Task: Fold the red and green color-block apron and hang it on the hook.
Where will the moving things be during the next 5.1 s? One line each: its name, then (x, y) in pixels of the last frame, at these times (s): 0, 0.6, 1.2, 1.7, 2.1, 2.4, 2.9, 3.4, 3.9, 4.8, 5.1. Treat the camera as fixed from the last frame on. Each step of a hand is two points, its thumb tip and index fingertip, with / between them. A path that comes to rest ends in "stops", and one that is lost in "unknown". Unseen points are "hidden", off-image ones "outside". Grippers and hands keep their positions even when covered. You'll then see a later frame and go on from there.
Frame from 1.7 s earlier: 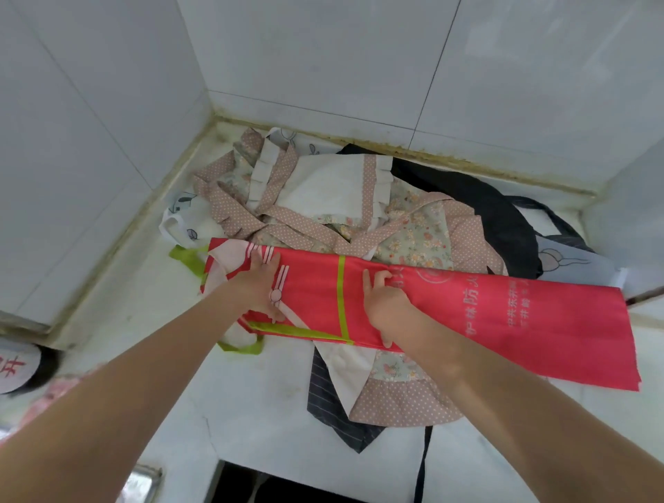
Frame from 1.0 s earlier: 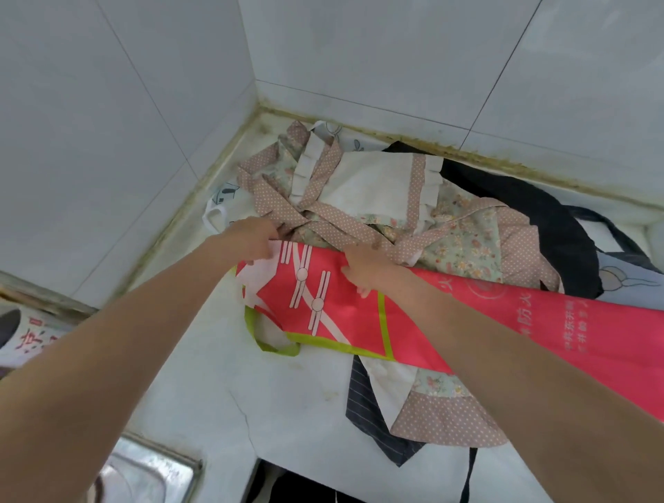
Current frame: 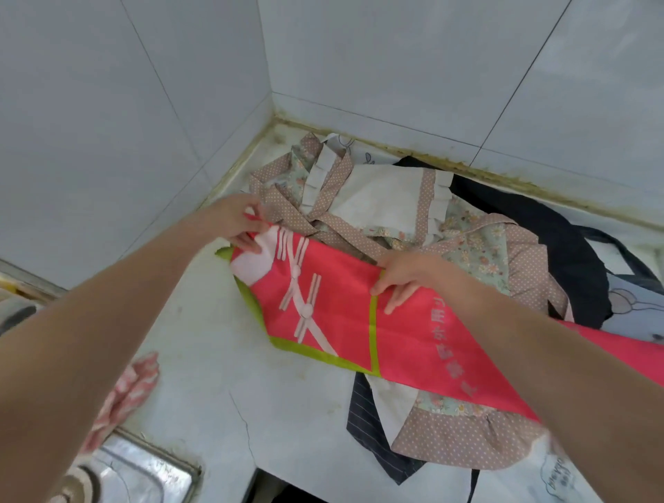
red apron with green trim: (436, 337) (419, 288) (420, 293) (405, 302) (419, 327) (421, 328) (423, 334) (429, 349) (412, 353) (405, 335) (407, 335)
left hand: (266, 227)/(260, 224) (349, 265)/(349, 262) (390, 338)/(388, 339) (370, 338)/(352, 329) (385, 427)/(398, 445) (395, 427)/(395, 417) (392, 491)/(400, 486) outside (374, 502)/outside outside/(394, 447) (430, 499)/(401, 447)
right hand: (368, 292)/(370, 267) (404, 209)/(414, 196) (448, 328)/(463, 326) (461, 369)/(470, 383) (481, 432)/(483, 430) (485, 473)/(486, 450) (502, 478)/(496, 430) (525, 501)/(482, 469) outside/(466, 489) (458, 422)/(475, 454) (434, 440)/(401, 402)

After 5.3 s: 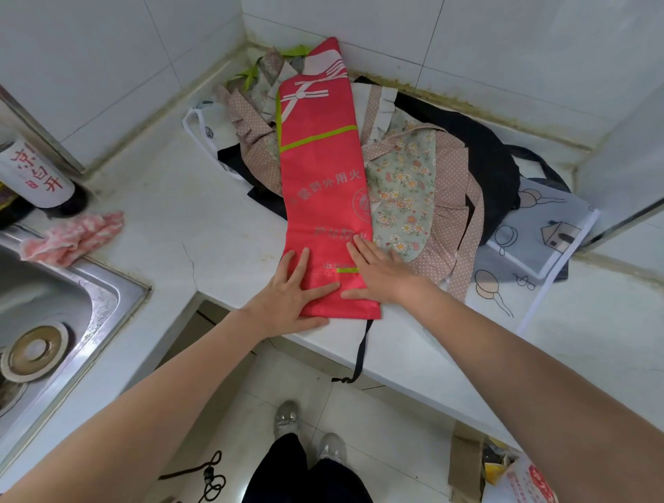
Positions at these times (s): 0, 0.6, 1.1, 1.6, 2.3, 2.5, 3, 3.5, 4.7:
red apron with green trim: (327, 192) (326, 189) (325, 190) (319, 181) (314, 186) (315, 186) (314, 178) stops
left hand: (332, 310)/(320, 296) (334, 322)/(329, 260) (318, 316)/(307, 272) (277, 259)/(277, 275) (319, 301)/(319, 252) (312, 297)/(318, 251) (272, 243)/(280, 246) (265, 242)/(258, 227) (300, 259)/(319, 227)
right hand: (341, 294)/(350, 240) (339, 301)/(337, 228) (362, 311)/(340, 269) (358, 250)/(354, 255) (350, 250)/(358, 239) (338, 300)/(334, 250) (344, 243)/(341, 241) (340, 227)/(345, 254) (311, 250)/(316, 220)

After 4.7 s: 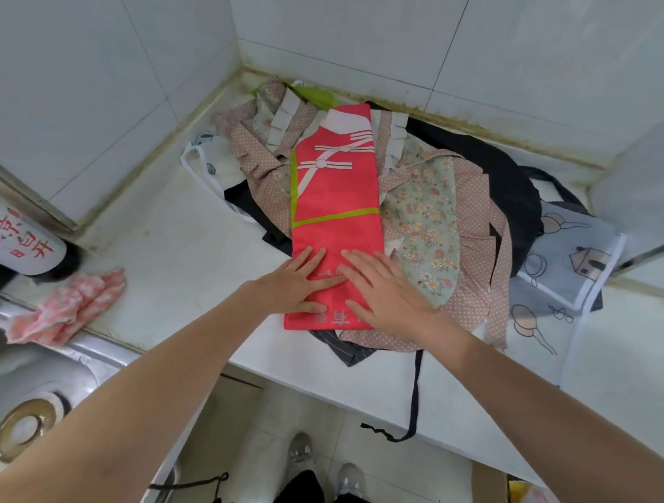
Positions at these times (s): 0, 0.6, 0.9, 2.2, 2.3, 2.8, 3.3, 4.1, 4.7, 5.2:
red apron with green trim: (335, 223) (335, 205) (338, 209) (345, 192) (344, 194) (349, 194) (347, 192) (345, 196) (349, 182) (349, 213)
left hand: (328, 308)/(344, 269) (285, 276)/(297, 270) (301, 259)/(292, 263) (309, 220)/(298, 214) (307, 219)/(294, 213) (318, 230)/(338, 198) (320, 227)/(338, 200) (320, 190)/(318, 195) (323, 210)/(327, 186) (334, 206)/(328, 193)
right hand: (343, 301)/(342, 264) (365, 254)/(362, 253) (366, 241)/(371, 250) (366, 212)/(365, 210) (368, 206)/(369, 216) (370, 205)/(377, 222) (363, 239)/(351, 199) (355, 196)/(371, 185) (361, 193)/(354, 186) (354, 199)/(366, 186)

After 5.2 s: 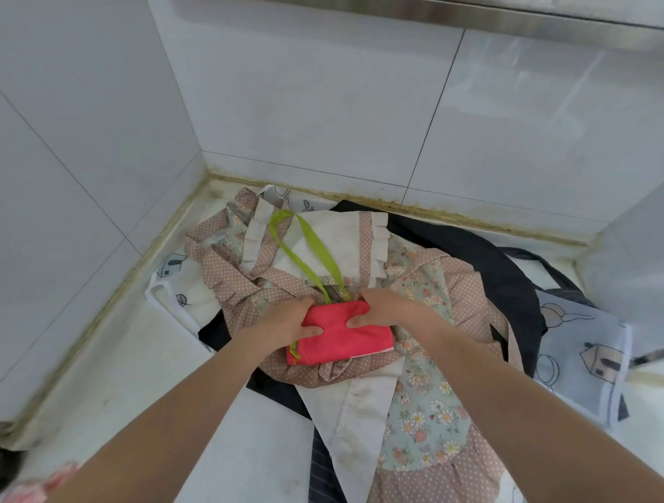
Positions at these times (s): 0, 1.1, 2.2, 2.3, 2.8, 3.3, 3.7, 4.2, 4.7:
red apron with green trim: (340, 334) (423, 365) (500, 202) (502, 192) (439, 252) (418, 150) (409, 42) (468, 137) (438, 219)
left hand: (323, 330)/(315, 309) (406, 336)/(416, 328) (390, 297)/(400, 313) (412, 285)/(424, 268) (461, 248)/(483, 208) (430, 142)/(442, 120) (434, 27)/outside (551, 106)/(541, 84) (468, 207)/(485, 200)
right hand: (344, 323)/(354, 297) (436, 334)/(421, 301) (529, 209)/(513, 197) (541, 204)/(513, 181) (475, 231)/(454, 210) (500, 132)/(515, 137) (482, 193)/(449, 238) (605, 59)/(568, 71) (512, 133)/(491, 88)

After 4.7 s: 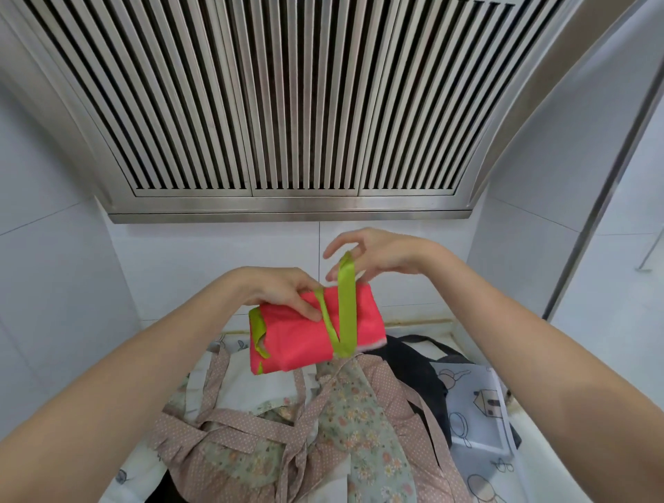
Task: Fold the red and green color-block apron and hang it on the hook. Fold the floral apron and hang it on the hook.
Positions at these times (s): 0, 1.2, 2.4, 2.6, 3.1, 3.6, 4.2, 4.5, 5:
red apron with green trim: (316, 328) (421, 325) outside outside outside outside outside outside outside
left hand: (329, 318)/(336, 312) (398, 302)/(405, 293) outside outside outside outside outside outside (551, 241)/(547, 225)
right hand: (335, 280)/(322, 262) (430, 237)/(428, 245) outside outside outside outside outside outside (585, 230)/(564, 226)

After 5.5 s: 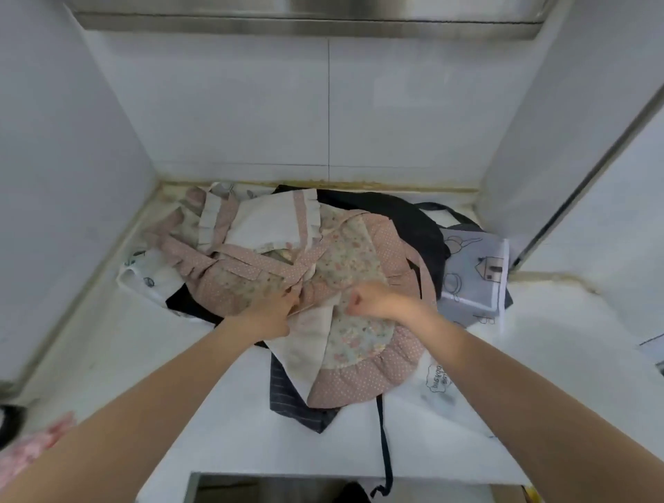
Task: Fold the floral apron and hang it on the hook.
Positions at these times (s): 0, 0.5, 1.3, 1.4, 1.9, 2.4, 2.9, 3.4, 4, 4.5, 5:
floral apron with pink dotted ruffles: (316, 285) (297, 266) hidden hidden hidden (387, 300) (360, 300) (360, 243) (350, 303) (343, 325) (340, 306)
left hand: (288, 325)/(295, 302) (266, 299)/(256, 289) unknown
right hand: (347, 309)/(361, 314) (286, 254)/(282, 247) unknown

